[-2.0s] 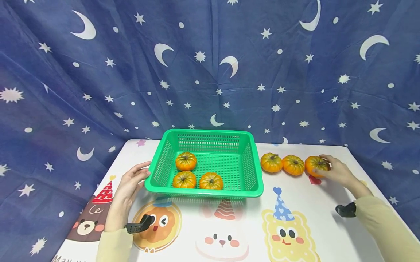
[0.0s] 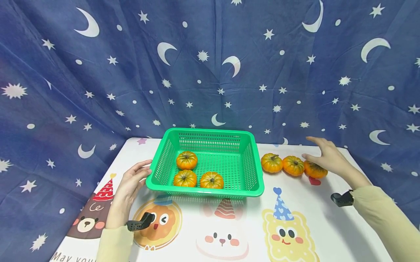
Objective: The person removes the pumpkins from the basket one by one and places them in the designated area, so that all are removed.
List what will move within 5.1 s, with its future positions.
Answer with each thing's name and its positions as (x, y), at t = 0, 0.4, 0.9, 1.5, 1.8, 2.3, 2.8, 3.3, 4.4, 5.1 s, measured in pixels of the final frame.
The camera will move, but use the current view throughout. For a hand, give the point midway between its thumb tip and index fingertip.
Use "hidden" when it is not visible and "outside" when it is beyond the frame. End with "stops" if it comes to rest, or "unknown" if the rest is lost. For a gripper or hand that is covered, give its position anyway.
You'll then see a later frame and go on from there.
right hand: (303, 147) (288, 144) (270, 145) (247, 152) (239, 156) (226, 162) (216, 170) (211, 174) (209, 183) (211, 183)

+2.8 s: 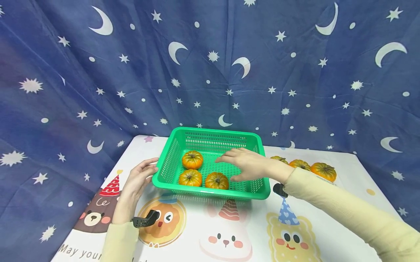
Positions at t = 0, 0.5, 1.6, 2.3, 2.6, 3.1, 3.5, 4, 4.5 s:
small orange pumpkin: (217, 183) (217, 183) (216, 184) (216, 183) (218, 182) (222, 178) (230, 173) (242, 170) (253, 169)
right hand: (222, 171) (217, 174) (215, 183) (216, 183) (217, 182) (220, 179) (227, 173) (239, 172) (249, 170)

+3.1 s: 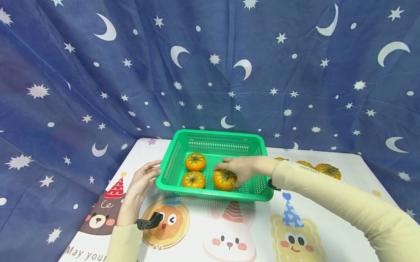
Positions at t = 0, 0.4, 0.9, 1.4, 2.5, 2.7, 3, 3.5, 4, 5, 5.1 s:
small orange pumpkin: (225, 180) (232, 174) (245, 172) (256, 170) (283, 173) (285, 174) (289, 175) (290, 181) (290, 184) (288, 187) (288, 187)
right hand: (223, 180) (230, 175) (241, 173) (252, 171) (280, 174) (282, 175) (285, 176) (286, 180) (286, 183) stops

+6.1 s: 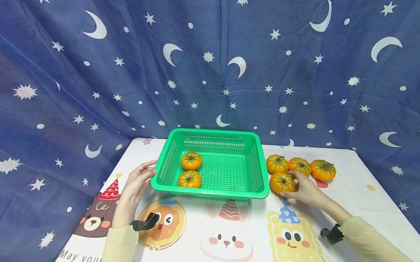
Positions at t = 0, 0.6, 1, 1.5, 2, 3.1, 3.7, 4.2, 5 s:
right hand: (283, 183) (286, 176) (286, 170) (279, 159) (265, 152) (229, 145) (211, 144) (202, 147) (193, 152)

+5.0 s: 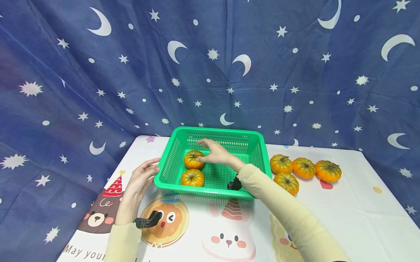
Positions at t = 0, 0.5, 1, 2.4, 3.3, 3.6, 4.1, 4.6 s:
small orange pumpkin: (194, 160) (194, 160) (194, 160) (194, 160) (200, 157) (204, 154) (210, 150) (225, 148)
right hand: (196, 151) (192, 153) (192, 156) (193, 159) (198, 155) (202, 152) (208, 149) (223, 146)

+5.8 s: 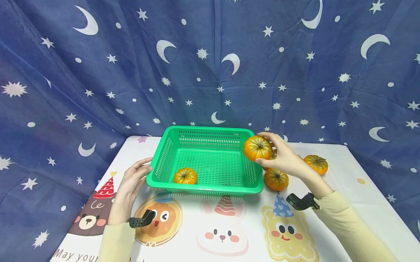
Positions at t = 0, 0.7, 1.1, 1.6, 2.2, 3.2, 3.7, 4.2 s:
small orange pumpkin: (258, 149) (273, 157) (281, 164) (287, 168) (296, 169) (302, 175) (302, 178) (301, 180)
right hand: (256, 148) (272, 155) (281, 162) (288, 166) (297, 167) (303, 174) (303, 177) (302, 179)

